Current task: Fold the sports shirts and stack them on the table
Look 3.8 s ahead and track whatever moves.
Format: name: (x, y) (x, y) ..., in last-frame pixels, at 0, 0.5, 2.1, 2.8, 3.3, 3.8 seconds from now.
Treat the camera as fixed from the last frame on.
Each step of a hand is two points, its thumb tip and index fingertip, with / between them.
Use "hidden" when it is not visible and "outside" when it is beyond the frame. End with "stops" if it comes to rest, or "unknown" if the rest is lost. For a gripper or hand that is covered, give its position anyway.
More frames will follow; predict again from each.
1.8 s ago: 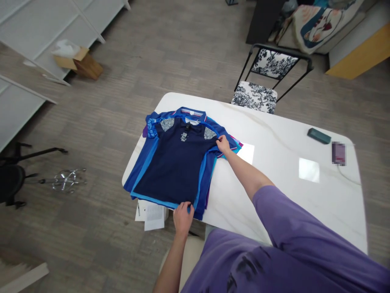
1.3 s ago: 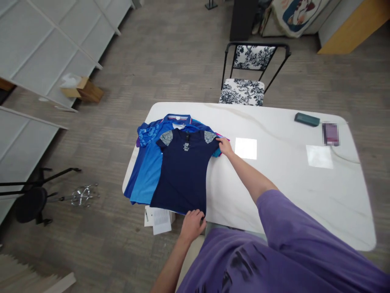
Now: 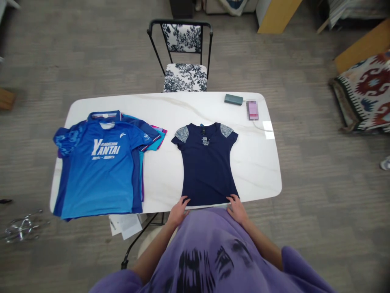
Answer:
left hand: (188, 209)/(191, 200) (178, 222)/(182, 219) (168, 141)/(166, 139) (196, 132)/(195, 128) (207, 146)/(209, 142) (194, 131)/(194, 126)
right hand: (229, 206)/(226, 197) (222, 217)/(221, 207) (177, 213)/(177, 211) (193, 213)/(195, 208) (200, 205)/(205, 200) (193, 202)/(197, 195)

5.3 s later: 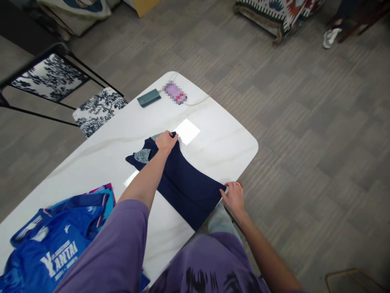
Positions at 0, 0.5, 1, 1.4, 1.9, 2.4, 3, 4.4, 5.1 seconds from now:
navy T-shirt with gray shoulders: (182, 181) (180, 181) (174, 185) (174, 184) (176, 183) (174, 188) (178, 210) (184, 190) (185, 194)
left hand: (177, 136)/(172, 138) (165, 134)/(163, 137) unknown
right hand: (223, 189)/(225, 186) (219, 203)/(218, 203) (199, 226)/(195, 224) (199, 217)/(191, 210) (208, 220)/(209, 212) (210, 219)/(209, 216) (224, 264)/(214, 259) (194, 204)/(196, 198) (179, 187)/(179, 182)

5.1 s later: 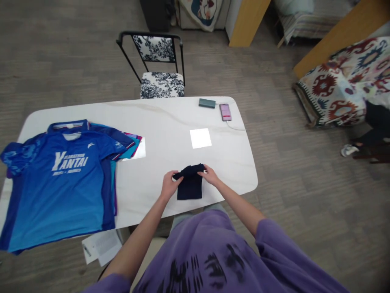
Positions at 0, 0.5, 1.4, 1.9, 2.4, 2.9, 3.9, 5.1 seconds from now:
navy T-shirt with gray shoulders: (190, 181) (240, 181) (238, 157) stops
blue Yantai marathon T-shirt: (61, 186) (61, 186) (61, 186) (63, 185) (60, 185) (69, 187) (178, 157) (175, 156)
left hand: (183, 178)/(180, 174) (242, 170)/(240, 167) unknown
right hand: (199, 173)/(199, 170) (265, 170)/(262, 169) (234, 167)/(233, 158) (150, 189)/(155, 188) (103, 150)/(111, 148) unknown

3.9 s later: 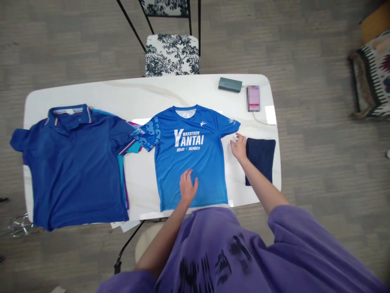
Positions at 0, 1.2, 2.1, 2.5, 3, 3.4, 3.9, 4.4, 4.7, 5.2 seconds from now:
blue Yantai marathon T-shirt: (190, 158) (186, 153) (184, 151) (182, 152) (181, 153) (181, 153) (183, 153) (183, 151) (184, 151) (185, 155)
left hand: (197, 179)/(194, 170) (171, 127)/(162, 115) (184, 165)/(177, 155) stops
right hand: (231, 140)/(236, 132) (227, 120)/(230, 120) (222, 129)/(227, 119) (191, 142)/(186, 129) (204, 142)/(204, 138) (208, 154)/(206, 151) (195, 141)/(195, 140) (233, 119)/(236, 118) (225, 135)/(226, 127) (223, 135)/(227, 121)

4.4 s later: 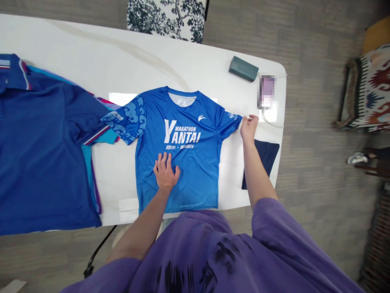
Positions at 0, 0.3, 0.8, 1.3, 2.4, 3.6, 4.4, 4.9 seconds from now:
blue Yantai marathon T-shirt: (179, 151) (180, 151) (181, 156) (181, 156) (181, 156) (177, 163) (181, 168) (200, 170)
left hand: (177, 168)/(170, 154) (178, 168)/(170, 154) (179, 167)/(170, 154) (180, 174)/(166, 159) (147, 123)/(133, 108) (105, 127)/(98, 121) (120, 121)/(112, 118) (197, 118)/(194, 118)
right hand: (245, 117)/(247, 115) (231, 135)/(233, 125) (228, 134)/(235, 117) (211, 172)/(217, 155) (225, 122)/(236, 115) (134, 227)/(139, 222) (149, 230)/(151, 225) (184, 222)/(186, 219)

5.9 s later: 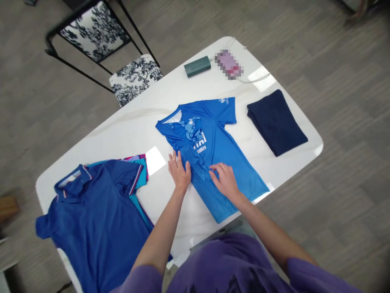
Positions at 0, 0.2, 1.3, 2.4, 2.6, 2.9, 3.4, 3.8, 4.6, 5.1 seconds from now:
blue Yantai marathon T-shirt: (210, 155) (208, 155) (202, 155) (221, 161) (221, 161) (218, 160) (202, 163) stops
left hand: (188, 162)/(178, 151) (190, 165)/(180, 153) (193, 167)/(178, 153) (239, 109)/(232, 105) (236, 104)/(231, 105) (197, 105)/(197, 112) (171, 131)/(168, 132) (180, 133)/(174, 126) (191, 113)/(186, 109) (186, 107)/(182, 111)
right hand: (211, 172)/(209, 168) (195, 120)/(198, 117) (197, 138)/(196, 130) (269, 186)/(271, 187) (269, 190)/(269, 190) (259, 203)/(258, 204) (241, 210)/(239, 211) (236, 204)/(232, 199) (225, 186)/(223, 172) (225, 186)/(223, 172)

